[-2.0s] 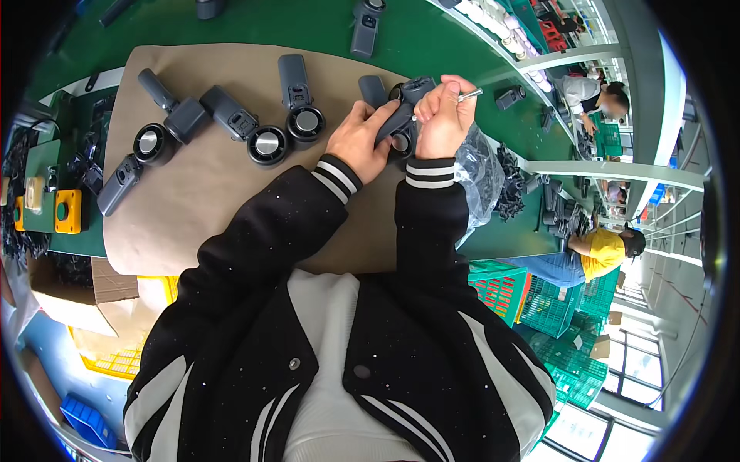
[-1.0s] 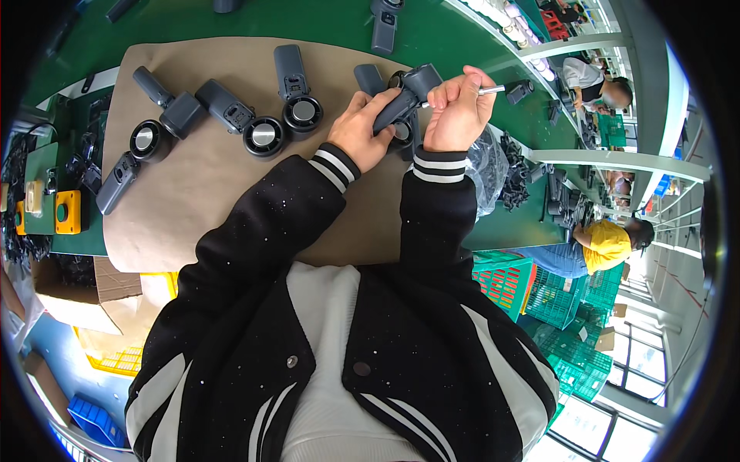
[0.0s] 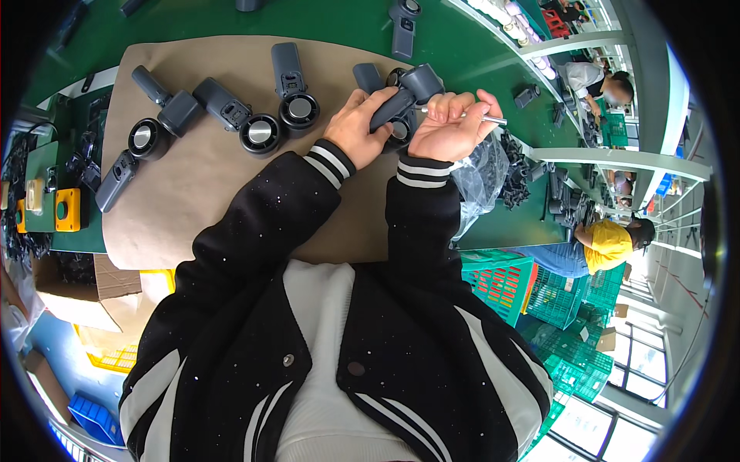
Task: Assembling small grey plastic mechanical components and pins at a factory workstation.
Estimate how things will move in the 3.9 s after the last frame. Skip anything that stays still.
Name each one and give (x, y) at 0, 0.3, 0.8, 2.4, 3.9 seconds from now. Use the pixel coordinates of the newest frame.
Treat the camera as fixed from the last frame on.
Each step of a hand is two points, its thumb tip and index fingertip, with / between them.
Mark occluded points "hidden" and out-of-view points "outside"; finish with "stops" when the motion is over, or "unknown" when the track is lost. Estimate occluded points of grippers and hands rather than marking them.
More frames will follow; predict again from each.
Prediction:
grey handheld fan with open handle panel: (406, 96) (403, 96) (393, 99) (397, 111) (394, 85)
thin silver metal pry tool: (465, 114) (462, 111) (457, 95) (452, 90) (467, 131)
left hand: (380, 130)/(391, 93) (380, 129)/(391, 94) (371, 128)/(388, 94) (376, 129)/(395, 101) (387, 113)/(390, 84)
right hand: (486, 105)/(484, 99) (486, 100)/(481, 92) (456, 82)/(452, 77) (453, 78)/(448, 75) (486, 138)/(473, 125)

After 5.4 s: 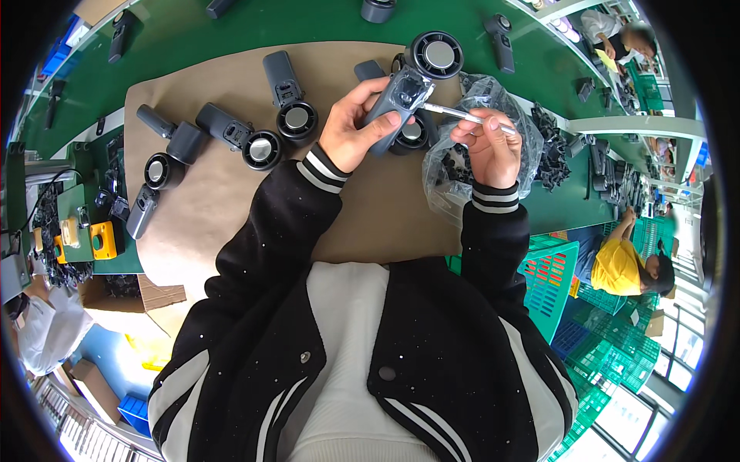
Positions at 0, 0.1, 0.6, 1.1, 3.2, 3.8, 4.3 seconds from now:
grey handheld fan with open handle panel: (410, 88) (411, 89) (404, 82) (394, 81) hidden (392, 94) (400, 93)
small black plastic cover: (408, 89) (409, 90) (401, 82) (384, 80) hidden (386, 80) (396, 82)
left hand: (397, 123)/(401, 86) (398, 122)/(401, 86) (393, 115)/(397, 82) (370, 102)/(400, 88) unknown

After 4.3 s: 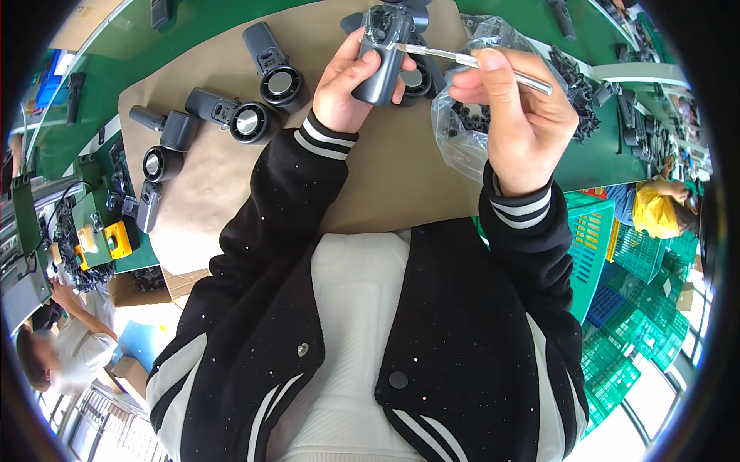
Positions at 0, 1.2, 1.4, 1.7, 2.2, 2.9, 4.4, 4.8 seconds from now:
grey handheld fan with open handle panel: (388, 37) (343, 34) (367, 45) (372, 50) (363, 44) (399, 36) (357, 76) (358, 84)
thin silver metal pry tool: (468, 61) (409, 76) (410, 73) (417, 82) (403, 56) (398, 96) (393, 110) (386, 122)
left hand: (373, 56)/(394, 30) (350, 91)/(326, 37) (359, 99)/(350, 47) (358, 105)/(358, 52) (351, 99)/(358, 41) (376, 87)/(391, 36) (359, 124)/(348, 81) (358, 131)/(349, 89)
right hand: (480, 63)/(474, 57) (389, 69)/(377, 58) (383, 73)/(371, 64) (389, 73)/(382, 72) (377, 67)/(378, 74) (384, 57)/(375, 43) (373, 98)/(362, 90) (367, 103)/(356, 97)

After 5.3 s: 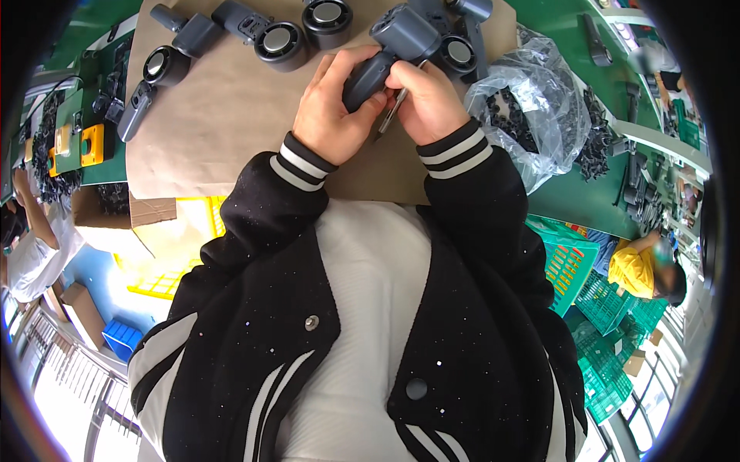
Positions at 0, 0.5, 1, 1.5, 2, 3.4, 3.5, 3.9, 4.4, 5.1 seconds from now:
grey handheld fan with open handle panel: (388, 55) (387, 59) (386, 61) (370, 51) (373, 50) (361, 44) (360, 42) (360, 41) (363, 48) (359, 51)
thin silver metal pry tool: (398, 102) (394, 113) (396, 115) (394, 100) (395, 102) (416, 94) (422, 83) (428, 83) (428, 106) (428, 106)
left hand: (376, 101)/(380, 58) (376, 101)/(378, 58) (372, 103)/(376, 61) (368, 97)/(364, 55) (369, 97)/(366, 54) (365, 85)/(352, 43) (361, 85)/(348, 42) (351, 81)/(346, 38) (363, 90)/(364, 54) (362, 81)/(360, 56)
right hand: (394, 74)/(385, 66) (394, 73)/(386, 69) (393, 76)/(383, 65) (378, 80)/(374, 68) (377, 82)/(377, 69) (404, 84)/(400, 62) (408, 88)/(407, 65) (427, 99)/(430, 70) (473, 35)/(469, 4) (594, 60)/(609, 58)

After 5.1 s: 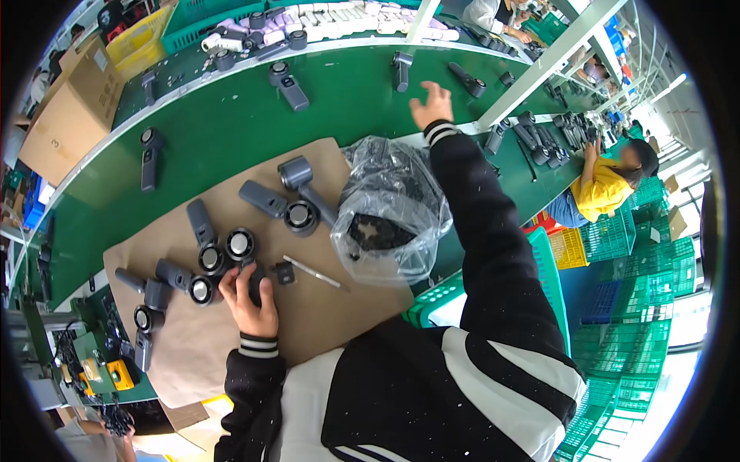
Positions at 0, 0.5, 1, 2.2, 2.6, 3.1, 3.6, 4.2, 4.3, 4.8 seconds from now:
grey handheld fan: (467, 80) (475, 81) hidden (399, 35) (194, 188) (168, 305) (173, 299) (160, 275) (157, 271) (155, 277)
left hand: (265, 286)/(254, 270) (257, 301)/(245, 291) (260, 302)/(246, 288) (260, 284)/(247, 270) (265, 277)/(254, 263) (270, 281)/(259, 265) (267, 290)/(258, 274) (156, 310)/(145, 293) (156, 310)/(143, 292) (166, 307)/(148, 288)
right hand: (412, 102)/(419, 87) (474, 86)/(491, 84) unknown

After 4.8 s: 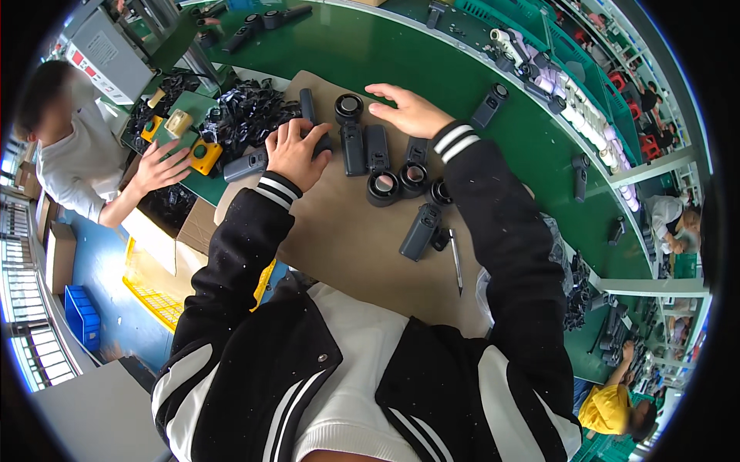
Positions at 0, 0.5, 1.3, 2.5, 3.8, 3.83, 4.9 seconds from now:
thin silver metal pry tool: (456, 261) (456, 261) (456, 261) (456, 261) (465, 240) (464, 230) hidden
small black plastic cover: (441, 239) (441, 239) (441, 239) (441, 239) (424, 211) (420, 208) (416, 205)
left hand: (322, 158)/(328, 130) (387, 193)/(404, 172) (413, 255)/(428, 236) (418, 258)/(430, 233) (418, 221)/(424, 211) (415, 219)/(420, 209) (403, 202)/(406, 198)
right hand: (375, 109)/(370, 92) (494, 210)/(486, 196) (441, 233)/(443, 223) (453, 222)/(453, 218) (465, 213)/(462, 202) (463, 213)/(459, 203) (427, 218)/(428, 215)

